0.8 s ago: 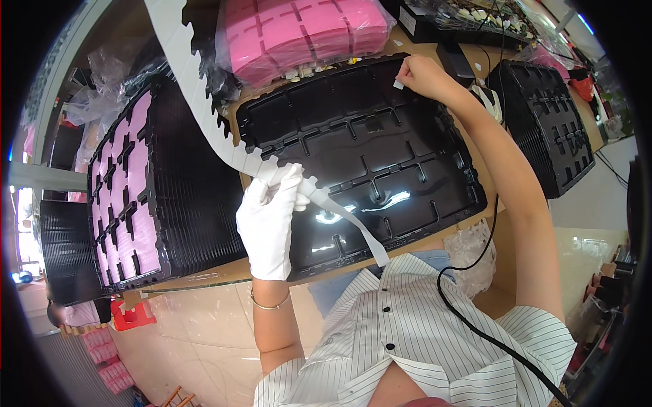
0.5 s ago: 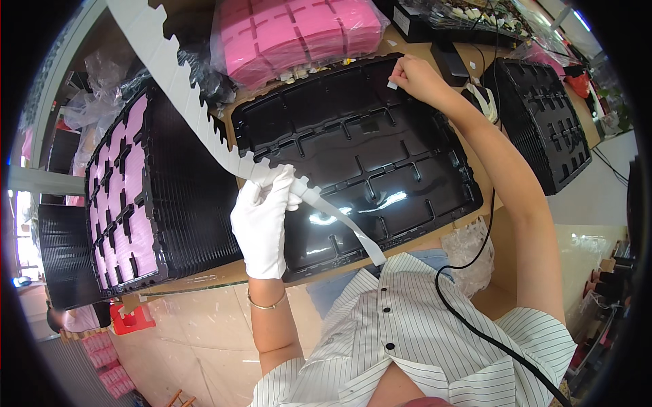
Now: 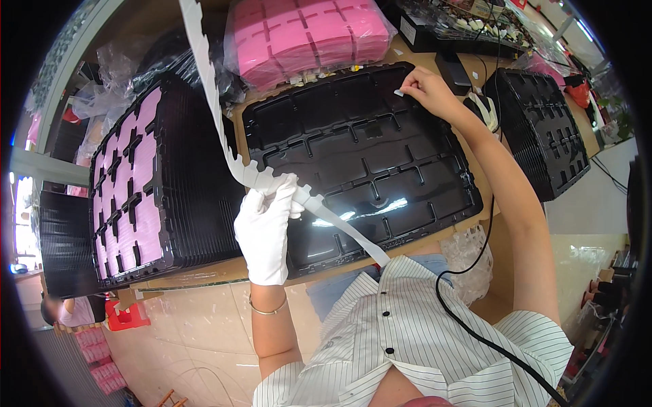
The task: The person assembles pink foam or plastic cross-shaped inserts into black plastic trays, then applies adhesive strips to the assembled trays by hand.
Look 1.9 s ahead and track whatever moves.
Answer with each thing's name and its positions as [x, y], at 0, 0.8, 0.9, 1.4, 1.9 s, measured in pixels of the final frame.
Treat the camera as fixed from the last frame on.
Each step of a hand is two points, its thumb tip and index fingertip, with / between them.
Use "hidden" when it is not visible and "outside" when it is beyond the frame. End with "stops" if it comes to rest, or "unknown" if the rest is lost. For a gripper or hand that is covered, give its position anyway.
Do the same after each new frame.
long white notched adhesive backing strip: [236, 169] [234, 181] [237, 181] [267, 204] [250, 217]
small white adhesive tab: [399, 93] [414, 114] [413, 126] hidden hidden
small white adhesive tab: hidden hidden hidden [307, 213] [319, 226]
left hand: [290, 179]/[288, 177] [294, 195]/[290, 188] [295, 196]/[290, 188] [288, 209]/[284, 204] [261, 224]/[258, 219]
right hand: [400, 89]/[407, 88] [418, 103]/[413, 103] [418, 112]/[411, 109] [316, 224]/[322, 218] [318, 219]/[324, 210]

